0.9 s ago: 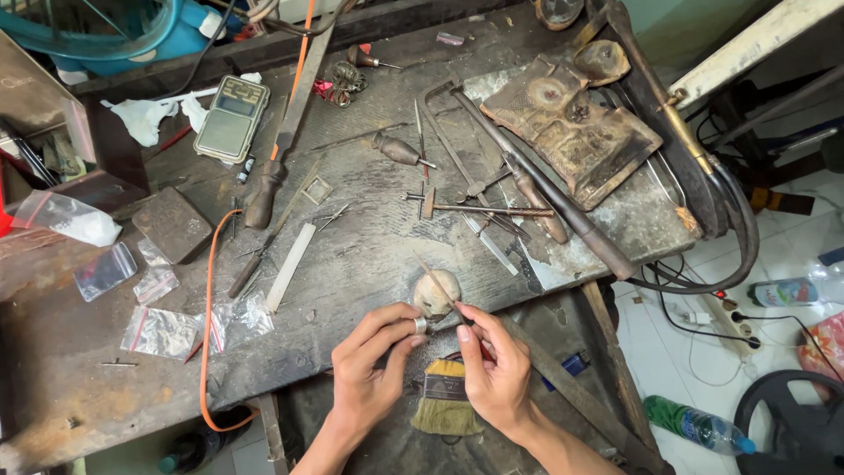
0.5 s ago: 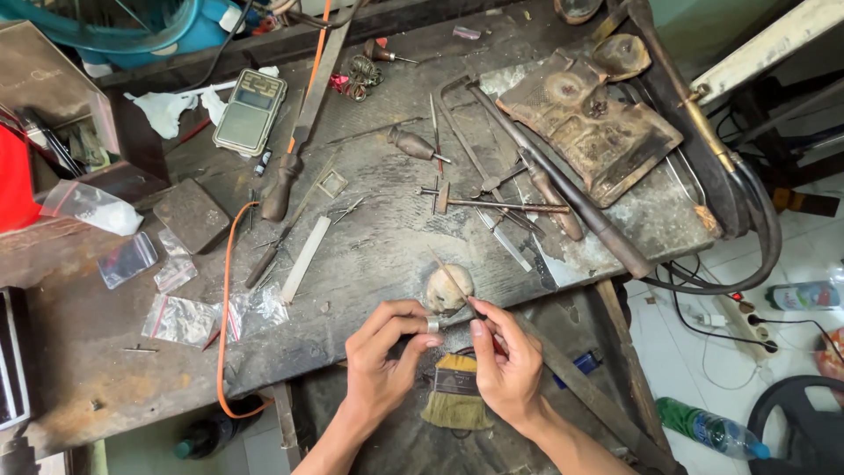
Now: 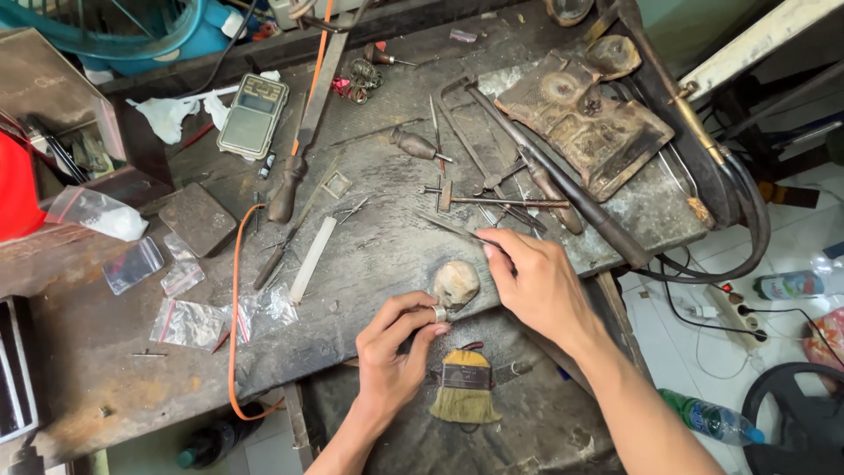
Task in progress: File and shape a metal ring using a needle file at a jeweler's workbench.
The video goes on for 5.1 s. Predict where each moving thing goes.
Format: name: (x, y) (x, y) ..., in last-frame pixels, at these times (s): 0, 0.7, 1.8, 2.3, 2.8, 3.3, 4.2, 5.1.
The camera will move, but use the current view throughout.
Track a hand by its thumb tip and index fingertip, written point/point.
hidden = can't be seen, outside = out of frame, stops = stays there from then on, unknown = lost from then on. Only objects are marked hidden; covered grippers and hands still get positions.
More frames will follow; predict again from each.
small silver ring: (439, 313) (420, 301) (464, 268) stops
needle file with red handle: (468, 235) (417, 240) stops
graver with bulbous wooden handle: (417, 145) (406, 144) (506, 270) (499, 278) (499, 279) (500, 279) (500, 281) (487, 276)
left hand: (438, 318)/(439, 322) (422, 314)/(407, 293) (460, 272)/(464, 267) (460, 270)/(462, 269) (463, 271)/(465, 268) (461, 272)/(465, 268) (462, 271)/(464, 270) (463, 273)/(460, 274)
right hand: (490, 249)/(478, 235) (417, 161)/(428, 122) (493, 267)/(473, 257) (483, 280)/(467, 265) (482, 277)/(467, 273) (484, 276)/(470, 277) (483, 273)/(471, 277) (484, 277)/(497, 285)

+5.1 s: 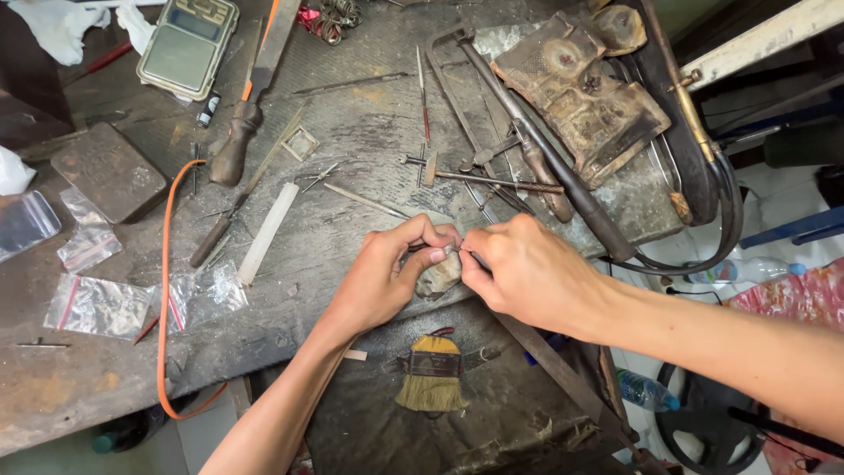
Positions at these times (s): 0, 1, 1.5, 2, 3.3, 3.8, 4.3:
small silver ring: (447, 249) (446, 251) (448, 250) (446, 249) (436, 244) (424, 238) (384, 254)
graver with bulbous wooden handle: (477, 260) hidden hidden hidden (488, 203) (397, 135) (406, 114)
left hand: (443, 252)/(439, 252) (444, 251)/(442, 251) (445, 250)/(443, 252) (444, 250)/(441, 252) (432, 250)/(436, 232) (420, 251)/(411, 218) (398, 301)/(398, 280)
right hand: (469, 257)/(480, 266) (487, 262)/(485, 262) (484, 263)/(482, 266) (484, 257)/(487, 261) (475, 215)/(465, 183) (414, 151)/(393, 128) outside/(829, 112)

